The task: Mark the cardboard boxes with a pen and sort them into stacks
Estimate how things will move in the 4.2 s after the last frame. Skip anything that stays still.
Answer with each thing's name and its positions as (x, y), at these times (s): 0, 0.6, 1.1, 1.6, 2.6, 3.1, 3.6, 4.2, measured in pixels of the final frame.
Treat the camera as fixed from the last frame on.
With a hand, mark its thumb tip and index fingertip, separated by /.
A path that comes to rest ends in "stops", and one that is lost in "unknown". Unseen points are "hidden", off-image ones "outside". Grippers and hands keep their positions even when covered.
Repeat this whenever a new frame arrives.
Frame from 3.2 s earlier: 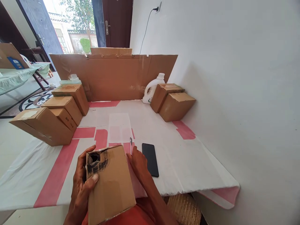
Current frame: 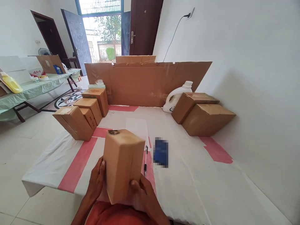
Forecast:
cardboard box with torn, scribbled corner: (123, 165) (130, 159) (124, 149) (210, 147) (215, 137) (218, 131) stops
narrow cardboard box with white label: (73, 123) (73, 123) (73, 123) (73, 123) (73, 123) (73, 123) (97, 133) (139, 145)
right hand: (129, 179)/(125, 173) (159, 163)/(146, 149) (131, 164)/(133, 156) (210, 166)/(210, 165) unknown

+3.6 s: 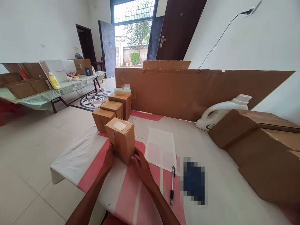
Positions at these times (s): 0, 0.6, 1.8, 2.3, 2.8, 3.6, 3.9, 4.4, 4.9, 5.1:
narrow cardboard box with white label: (120, 140) (173, 169) (179, 196) (163, 178) (163, 217) (163, 222) (164, 224) (164, 224) outside outside
black and clear pen: (172, 186) (172, 186) (172, 186) (172, 186) (172, 186) (176, 186) (175, 186) (190, 189) (176, 186) (176, 187)
right hand: (132, 156)/(133, 146) (164, 183)/(158, 170) (179, 165)/(169, 155) (160, 165)/(167, 134) (155, 178)/(152, 160) (175, 181)/(177, 191) (172, 185)/(177, 196) (180, 175)/(175, 165) (159, 177)/(164, 167) (160, 178)/(164, 167)

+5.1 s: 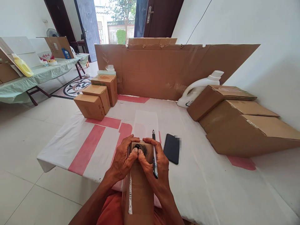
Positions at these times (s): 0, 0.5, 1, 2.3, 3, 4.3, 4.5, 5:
narrow cardboard box with white label: (140, 184) (138, 183) (140, 185) (139, 182) (140, 183) (138, 216) (138, 216) (138, 184)
black smartphone: (172, 149) (172, 149) (172, 149) (172, 149) (172, 145) (143, 172) (141, 172) (169, 159)
black and clear pen: (154, 154) (152, 153) (175, 162) (194, 140) (146, 147) stops
left hand: (136, 148)/(140, 141) (134, 146)/(138, 141) (142, 163)/(140, 140) (139, 160)/(137, 139) (139, 157)/(137, 138) (135, 152)/(137, 147) (137, 152)/(137, 142) (136, 156)/(135, 138)
right hand: (141, 149)/(144, 140) (142, 147)/(144, 138) (154, 153)/(151, 150) (175, 131)/(170, 133) (158, 148)/(164, 149) (166, 172)/(133, 167) (159, 169)/(130, 172) (183, 159)/(163, 157)

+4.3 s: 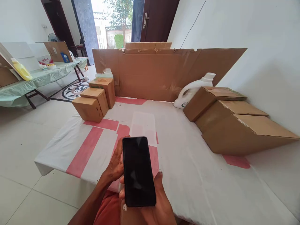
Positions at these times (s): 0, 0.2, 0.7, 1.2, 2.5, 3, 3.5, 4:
narrow cardboard box with white label: (134, 215) (134, 214) (134, 183) (134, 179) (114, 164) (132, 154) (214, 156) outside
black smartphone: (138, 171) (137, 171) (164, 159) (165, 152) stops
left hand: (131, 152)/(133, 148) (133, 152)/(133, 142) (132, 156)/(131, 139) (130, 152)/(130, 137) unknown
right hand: (159, 170)/(128, 167) (153, 168)/(126, 172) (176, 158)/(159, 157) (170, 150)/(173, 160) (134, 164)/(129, 148) (120, 188)/(141, 156) (189, 174)/(208, 170) (280, 184)/(292, 182)

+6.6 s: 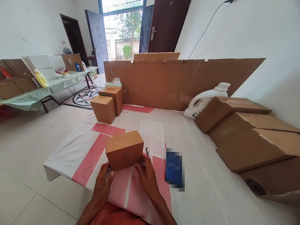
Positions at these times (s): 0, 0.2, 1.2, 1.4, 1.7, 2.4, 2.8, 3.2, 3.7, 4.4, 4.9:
small cardboard box with printed text: (125, 151) (127, 152) (127, 150) (125, 149) (130, 169) (134, 202) (130, 200) (131, 197) (149, 207) stops
black and clear pen: (148, 153) (148, 153) (148, 153) (148, 153) (148, 153) (148, 153) (151, 162) (156, 160) (174, 195) (192, 201) (191, 173)
left hand: (112, 170)/(113, 160) (110, 177)/(114, 166) (113, 163)/(109, 149) (115, 156)/(108, 145) (116, 163)/(111, 154) (120, 176)/(116, 158) (118, 174)/(114, 160) (123, 179)/(114, 157) (145, 193)/(139, 160) (144, 195)/(136, 159) (142, 193)/(134, 158)
right hand: (140, 162)/(140, 154) (144, 165)/(143, 158) (140, 154)/(143, 143) (137, 149)/(138, 144) (140, 159)/(140, 160) (129, 173)/(140, 161) (154, 161)/(155, 161) (154, 159)/(160, 166) (156, 183)/(151, 177) (170, 185)/(166, 188) (172, 158)/(166, 162)

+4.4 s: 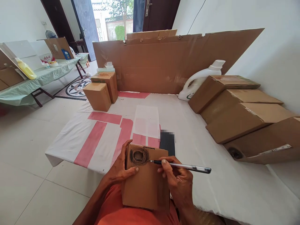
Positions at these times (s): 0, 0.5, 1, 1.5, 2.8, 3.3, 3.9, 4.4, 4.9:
small cardboard box with printed text: (145, 178) (145, 178) (142, 174) (144, 176) (162, 170) (160, 167) (140, 172) (139, 166) (137, 166)
black smartphone: (167, 143) (167, 143) (167, 143) (168, 142) (143, 174) (145, 175) (167, 166) (174, 148) (173, 149)
black and clear pen: (180, 166) (179, 141) (150, 130) (151, 134) stops
left hand: (139, 168)/(132, 140) (138, 167)/(130, 140) (133, 160)/(122, 139) (133, 164)/(126, 144) (138, 168)/(136, 152) (133, 165)/(132, 153) (132, 163)/(129, 151) (126, 158)/(120, 148) (117, 168)/(114, 156)
right hand: (162, 157)/(158, 161) (163, 134)/(158, 138) (146, 136)/(149, 135) (160, 148)/(171, 148) (156, 172)/(137, 168) (155, 172)/(136, 174) (179, 163)/(159, 162) (178, 148)/(179, 156) (168, 165)/(167, 159)

